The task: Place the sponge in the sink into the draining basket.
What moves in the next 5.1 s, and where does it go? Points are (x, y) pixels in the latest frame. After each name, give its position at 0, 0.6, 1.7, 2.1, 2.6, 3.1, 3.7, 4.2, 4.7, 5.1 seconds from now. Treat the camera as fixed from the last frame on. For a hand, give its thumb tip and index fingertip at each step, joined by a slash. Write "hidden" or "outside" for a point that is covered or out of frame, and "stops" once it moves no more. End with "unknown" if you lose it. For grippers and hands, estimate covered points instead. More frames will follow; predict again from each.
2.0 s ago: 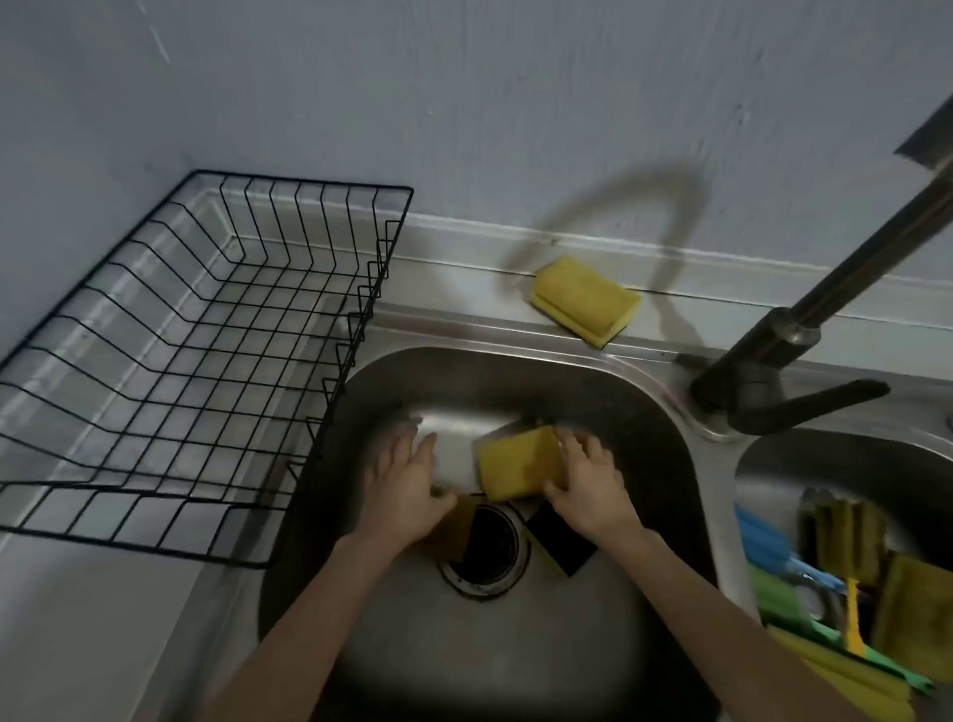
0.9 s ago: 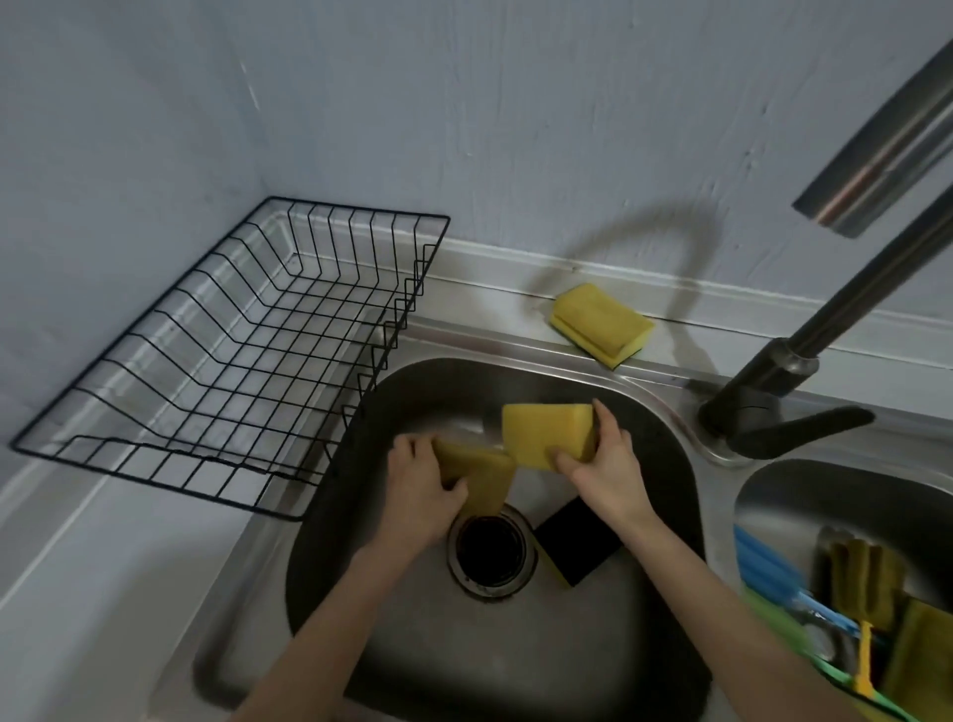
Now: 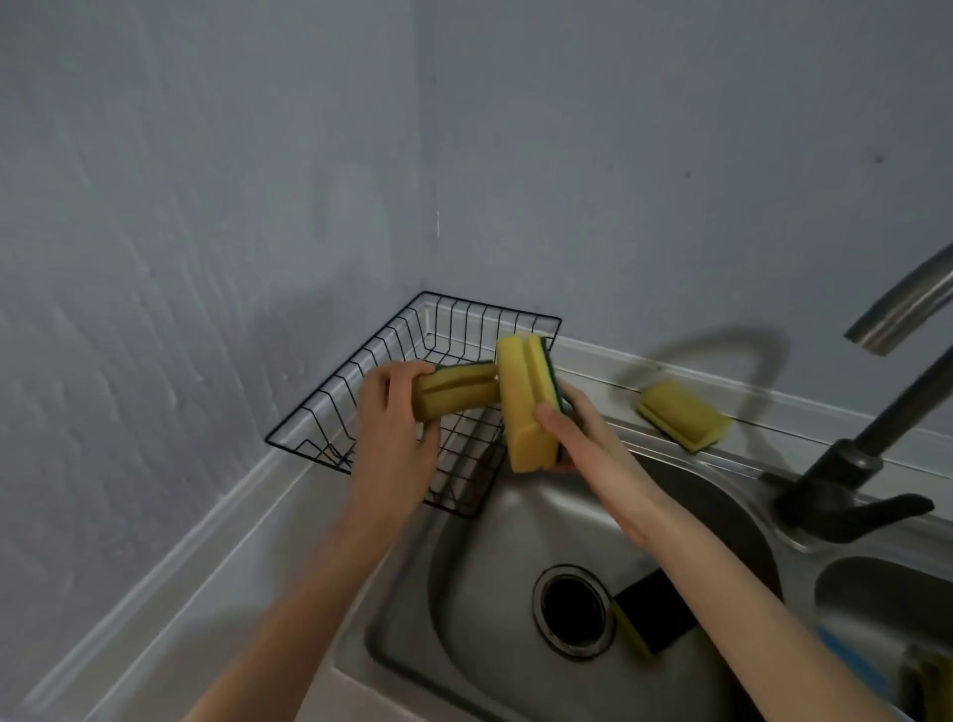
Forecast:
yellow sponge with green pad: (529, 400) (458, 332) (444, 344) stops
yellow sponge with green pad: (456, 390) (413, 375) (424, 368) (429, 372) (424, 374) stops
yellow sponge with dark pad: (655, 612) (655, 612) (655, 612) (655, 612) (655, 612) (655, 612) (655, 612) (668, 602) (660, 609) (642, 534)
left hand: (434, 419)/(428, 363) (380, 386)/(383, 347) (389, 377)/(392, 342) (409, 385)/(401, 356) (412, 380)/(404, 356) (470, 379)/(469, 346) (650, 533)/(637, 482) (680, 617)/(655, 559) (668, 639)/(652, 577) (655, 563)/(625, 505)
right hand: (532, 403)/(532, 372) (463, 352)/(475, 308) (441, 343)/(443, 362) (431, 380)/(456, 371) (435, 377)/(453, 365) (506, 377)/(518, 356) (701, 478)/(705, 443) (688, 448)/(724, 409) (687, 438)/(717, 404) (706, 435)/(733, 405)

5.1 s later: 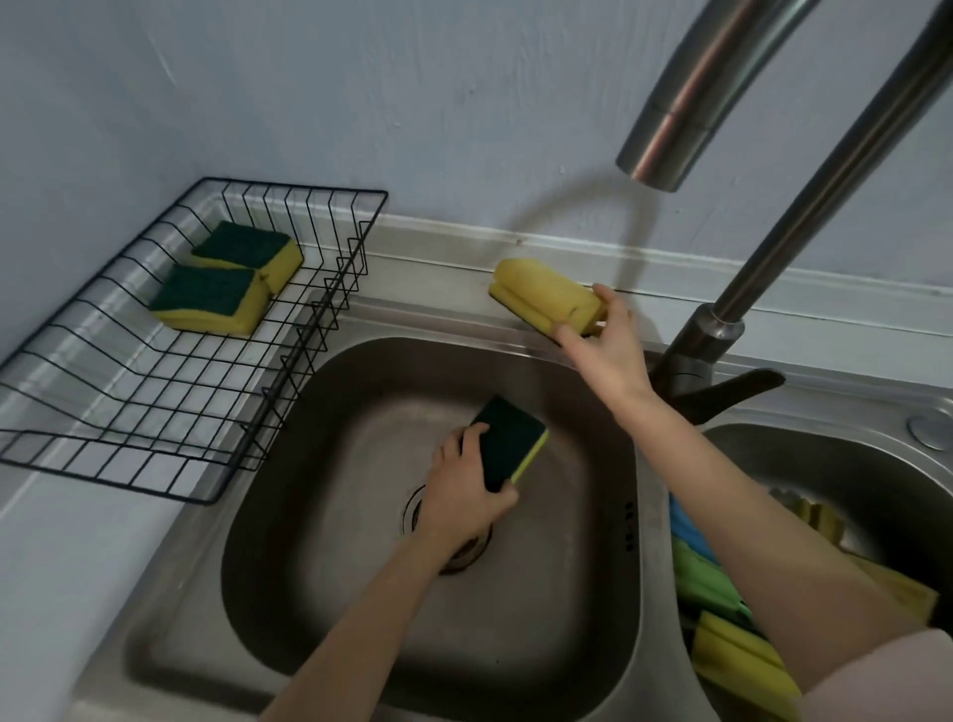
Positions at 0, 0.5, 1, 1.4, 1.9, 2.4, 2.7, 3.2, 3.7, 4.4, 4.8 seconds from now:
yellow sponge with green pad: (545, 298) (521, 366) (432, 359) (327, 309) (196, 291) (198, 358) (208, 354) (200, 344) (192, 333) stops
yellow sponge with dark pad: (508, 441) (415, 370) (339, 391) (239, 342) (90, 338) (71, 333) (90, 338) (140, 357) (198, 397) (199, 400) (142, 384)
left hand: (508, 478)/(480, 417) (414, 437)/(368, 352) (303, 490)/(277, 376) (168, 415)/(128, 324) outside outside outside outside/(48, 323) (76, 402)/(118, 358) (95, 396)/(120, 372) (135, 420)/(149, 362)
right hand: (554, 325)/(591, 279) (529, 398)/(568, 300) (393, 314)/(431, 263) (284, 329)/(320, 213) (126, 307)/(182, 213) (134, 372)/(155, 312) (152, 353)/(168, 303) (119, 307)/(152, 310) (116, 396)/(138, 395) (141, 395)/(200, 362) (211, 400)/(227, 322)

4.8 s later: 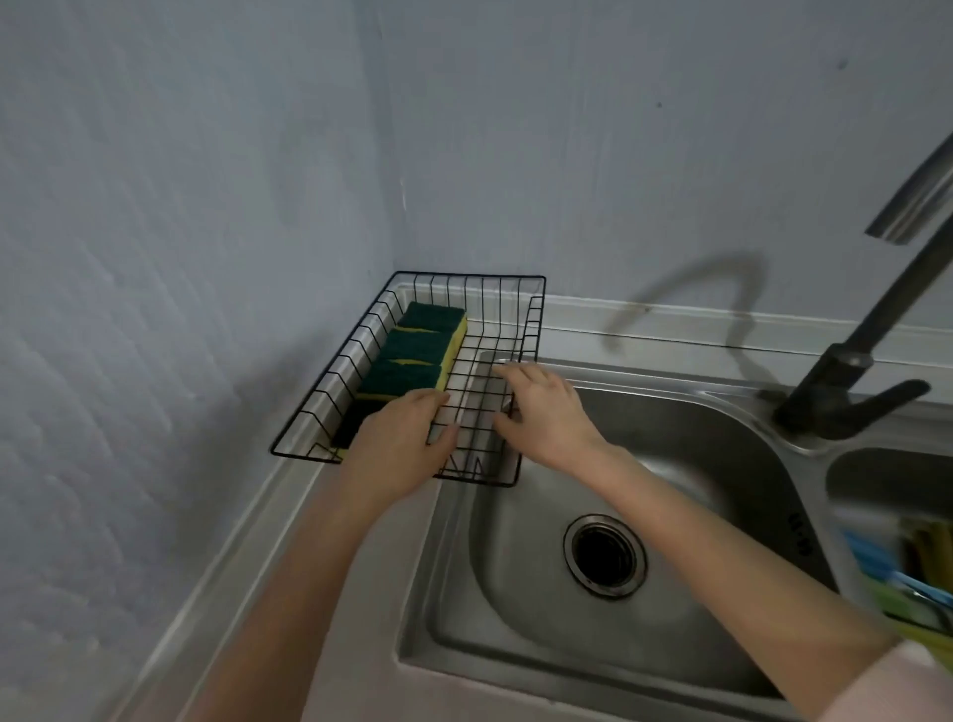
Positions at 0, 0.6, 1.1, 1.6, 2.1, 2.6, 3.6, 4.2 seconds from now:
yellow sponge with green pad: outside outside outside outside outside outside (568, 391) (477, 299)
yellow sponge with green pad: hidden outside outside outside outside outside (479, 404) (402, 335)
left hand: (466, 418)/(456, 382) (837, 534)/(807, 481) outside outside outside (947, 537)/(920, 483) (475, 414)/(475, 388) (395, 348)/(404, 328)
right hand: (498, 409)/(497, 357) (860, 514)/(841, 447) outside outside outside outside (573, 379)/(585, 354) (482, 291)/(499, 278)

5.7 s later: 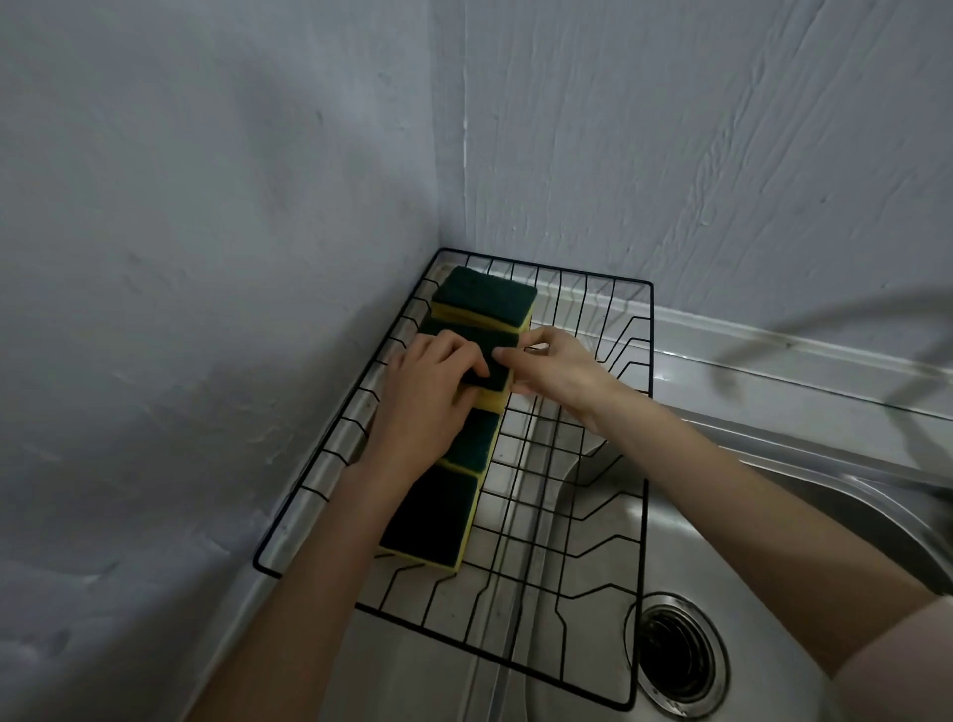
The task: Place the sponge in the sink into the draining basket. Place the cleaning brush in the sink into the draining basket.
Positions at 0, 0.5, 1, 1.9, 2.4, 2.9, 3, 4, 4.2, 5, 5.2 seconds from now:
green sponge brush: outside outside outside outside outside outside outside outside outside (905, 663) (811, 599)
left hand: (475, 384)/(480, 367) (472, 382)/(479, 361) (491, 396)/(492, 336) (846, 678)/(827, 564) outside outside outside outside outside outside/(835, 659) (704, 666)/(700, 592)
right hand: (492, 351)/(511, 348) (488, 347)/(510, 343) (516, 361)/(527, 322) (902, 628)/(889, 529) outside outside outside outside outside outside outside

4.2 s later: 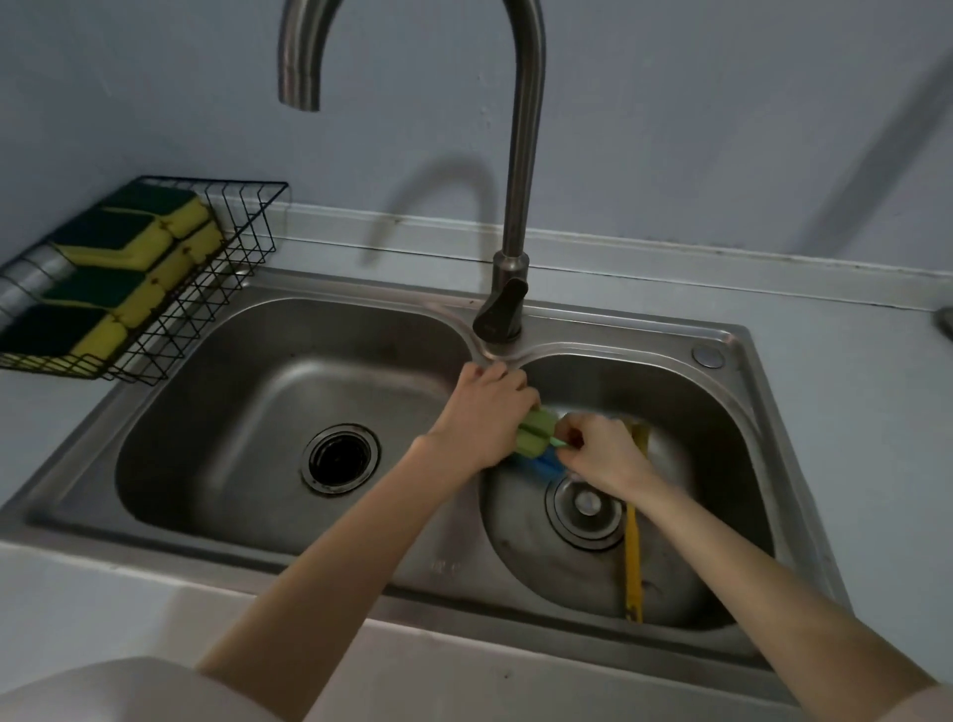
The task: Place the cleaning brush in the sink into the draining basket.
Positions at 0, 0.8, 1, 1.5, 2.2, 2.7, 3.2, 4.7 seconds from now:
green sponge brush: (561, 444) (284, 341) (223, 309) (163, 216) (269, 205) (263, 204) stops
left hand: (518, 413)/(538, 384) (152, 341)/(168, 310) (80, 316)/(98, 287) (47, 233)/(68, 204) (218, 236)/(222, 207) (206, 234)/(215, 212) (174, 231)/(199, 220) (614, 459)/(612, 431)
right hand: (563, 447)/(556, 441) (369, 346)/(364, 341) (299, 300)/(295, 292) (220, 153)/(195, 154) (298, 169)/(292, 169) (286, 183)/(333, 171) (283, 261)/(298, 249) (616, 437)/(640, 418)

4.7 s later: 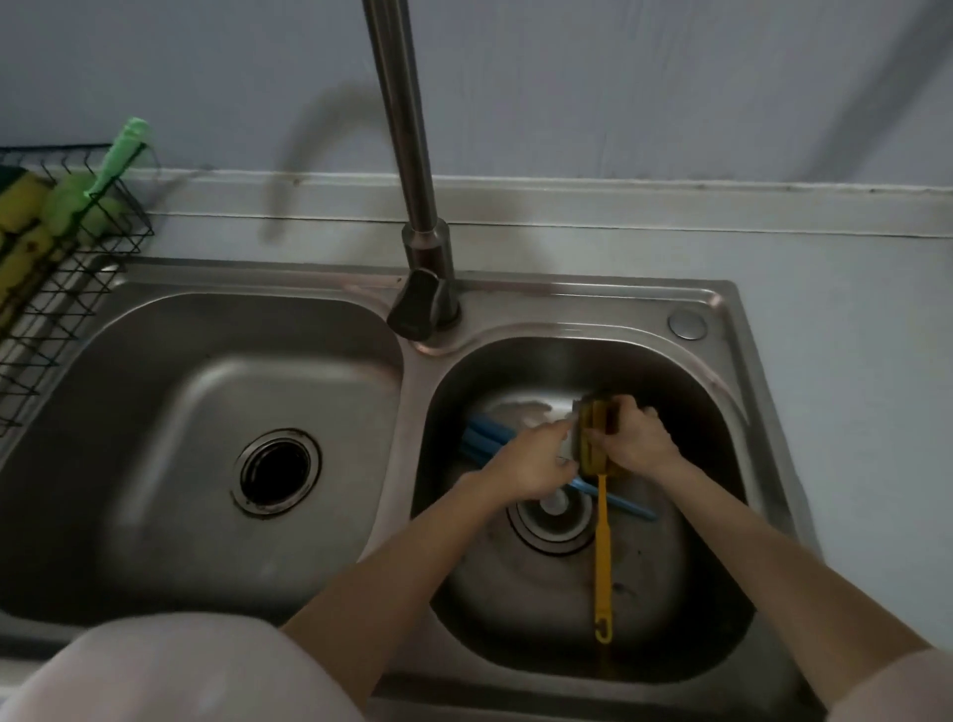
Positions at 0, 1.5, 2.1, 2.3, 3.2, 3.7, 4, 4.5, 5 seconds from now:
yellow sponge brush: (602, 506) (238, 429) outside outside (108, 197) (83, 198) (75, 207) stops
left hand: (576, 464)/(575, 425) (142, 386)/(115, 381) outside outside (15, 244)/(31, 219) outside (0, 261)/(36, 236) (308, 376)/(329, 346) (492, 471)/(505, 425)
right hand: (582, 427)/(611, 398) (240, 484)/(264, 445) outside outside (96, 120)/(77, 136) (88, 181)/(118, 187) (138, 245)/(157, 237) (406, 369)/(402, 354) (553, 469)/(550, 454)

